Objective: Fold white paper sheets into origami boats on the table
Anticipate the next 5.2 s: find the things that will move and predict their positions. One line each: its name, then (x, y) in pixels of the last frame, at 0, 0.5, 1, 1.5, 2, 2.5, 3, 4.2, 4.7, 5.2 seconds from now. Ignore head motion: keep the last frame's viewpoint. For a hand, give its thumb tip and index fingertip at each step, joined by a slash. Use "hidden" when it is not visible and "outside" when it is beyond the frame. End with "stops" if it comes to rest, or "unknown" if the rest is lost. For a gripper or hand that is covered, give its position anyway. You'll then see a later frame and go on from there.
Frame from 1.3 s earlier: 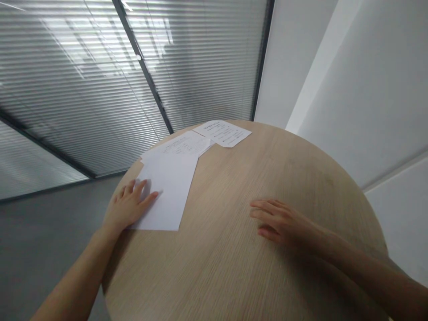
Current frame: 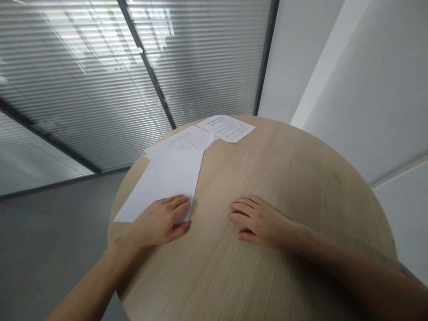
blank white paper sheet: (167, 181) (167, 181) (167, 181) (167, 180) (188, 176) (234, 185) (247, 195) stops
right hand: (237, 236)/(230, 221) (238, 236)/(230, 221) (238, 237)/(231, 222) (239, 237)/(231, 222) (244, 215)/(236, 198) (258, 189)/(253, 188) (279, 194)/(266, 191) (245, 217)/(243, 181) (258, 227)/(254, 188) (271, 183)/(270, 164)

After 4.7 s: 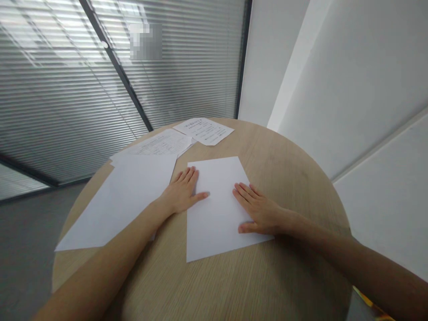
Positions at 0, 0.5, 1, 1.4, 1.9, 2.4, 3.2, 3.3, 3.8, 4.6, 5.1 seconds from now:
blank white paper sheet: (220, 201) (220, 201) (220, 201) (220, 201) (223, 199) (223, 200) (222, 201) (222, 201) (224, 202) (220, 189) (217, 190)
left hand: (208, 194)/(197, 172) (205, 228)/(209, 191) (209, 234)/(215, 199) (207, 236)/(216, 200) (207, 232)/(213, 201) (207, 232)/(213, 202) (204, 243)/(212, 202) (205, 244)/(213, 203) (204, 232)/(213, 204) (187, 205)/(201, 186) (191, 197)/(183, 176)
right hand: (235, 233)/(231, 193) (246, 187)/(245, 167) (234, 210)/(235, 185) (250, 268)/(223, 223) (247, 249)/(226, 232) (241, 231)/(230, 229) (249, 233)/(232, 226) (246, 222)/(233, 220) (253, 197)/(244, 195) (248, 190)/(246, 191) (246, 191)/(244, 176)

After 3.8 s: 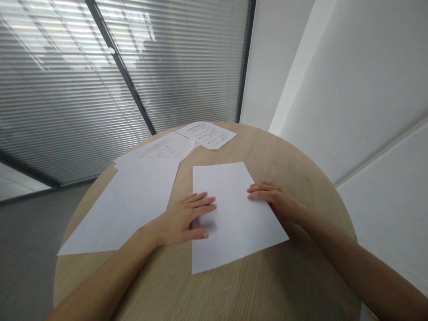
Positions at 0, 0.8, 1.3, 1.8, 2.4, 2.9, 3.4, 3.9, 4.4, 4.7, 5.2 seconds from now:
blank white paper sheet: (229, 207) (224, 194) (221, 195) (220, 193) (221, 193) (223, 194) (224, 190) (212, 199) (216, 206) stops
left hand: (208, 238)/(217, 209) (192, 209)/(205, 190) (195, 201)/(187, 180) (219, 217)/(220, 196) (217, 215)/(218, 197) (216, 213)/(215, 197) (192, 183)/(175, 169) (202, 189)/(196, 182) (202, 196)/(193, 187) stops
right hand: (257, 203)/(248, 200) (252, 195)/(250, 196) (250, 196)/(248, 180) (247, 198)/(244, 191) (224, 194)/(222, 171) (227, 192)/(226, 179) (237, 188)/(243, 190) (230, 201)/(232, 199) (236, 185)/(236, 197) (236, 189)/(240, 203) (236, 191)/(239, 204)

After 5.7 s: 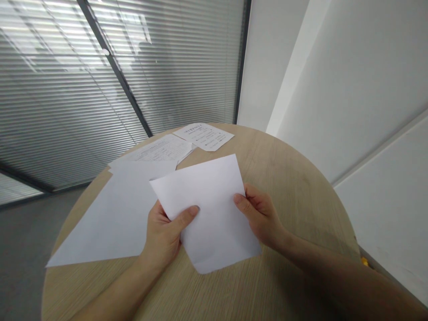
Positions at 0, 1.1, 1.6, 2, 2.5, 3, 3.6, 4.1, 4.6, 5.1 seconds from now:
blank white paper sheet: (211, 212) (210, 211) (209, 210) (210, 209) (214, 215) (214, 219) (217, 220) stops
left hand: (199, 206)/(186, 193) (191, 201)/(186, 197) (190, 201)/(185, 196) (192, 201)/(187, 195) (192, 204)/(190, 199) (195, 204)/(192, 200) (205, 195)/(202, 192) (205, 193)/(203, 193) (191, 184)/(191, 193) (185, 183)/(184, 192)
right hand: (234, 196)/(236, 209) (236, 197)/(241, 212) (236, 197)/(241, 212) (237, 198)/(242, 212) (244, 175)/(243, 185) (242, 171)/(243, 184) (233, 172)/(235, 181) (233, 172)/(232, 179) stops

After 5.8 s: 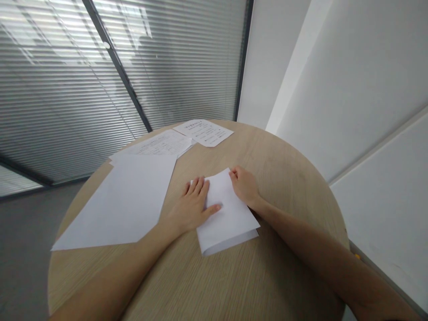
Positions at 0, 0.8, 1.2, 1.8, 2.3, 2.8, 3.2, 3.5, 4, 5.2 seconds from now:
blank white paper sheet: (222, 208) (222, 210) (220, 210) (220, 210) (220, 210) (220, 210) (217, 208) (213, 193) (210, 189) (212, 188)
left hand: (220, 205)/(207, 182) (224, 210)/(208, 183) (224, 212)/(208, 183) (221, 243)/(217, 196) (216, 255)/(220, 213) outside/(216, 266) (196, 235)/(210, 219) (216, 232)/(218, 207) (212, 246)/(216, 207) (186, 244)/(191, 203)
right hand: (231, 172)/(230, 177) (222, 199)/(220, 189) (232, 213)/(222, 198) (230, 216)/(226, 194) (230, 216)/(225, 193) (230, 216)/(225, 194) (230, 211)/(220, 193) (223, 213)/(220, 190) (224, 243)/(220, 204) (237, 243)/(235, 208)

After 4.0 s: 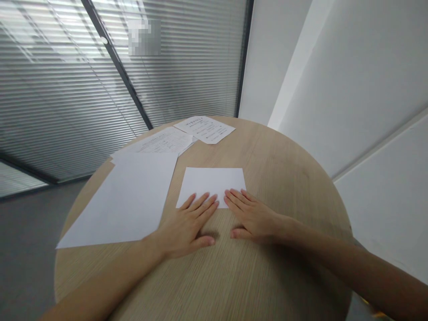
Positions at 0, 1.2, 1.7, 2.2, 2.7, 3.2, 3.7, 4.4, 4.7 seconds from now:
left hand: (215, 243)/(219, 205) (189, 242)/(193, 200) (204, 244)/(208, 203) (188, 239)/(194, 203) (181, 230)/(183, 206) (218, 220)/(218, 204) (205, 210)/(210, 206) (196, 206)/(202, 205) (198, 202)/(197, 208)
right hand: (227, 240)/(223, 201) (240, 240)/(238, 205) (218, 242)/(214, 206) (248, 230)/(241, 204) (252, 209)/(249, 211) (243, 205)/(243, 210) (231, 217)/(224, 199) (247, 216)/(234, 196) (243, 195)/(245, 205)

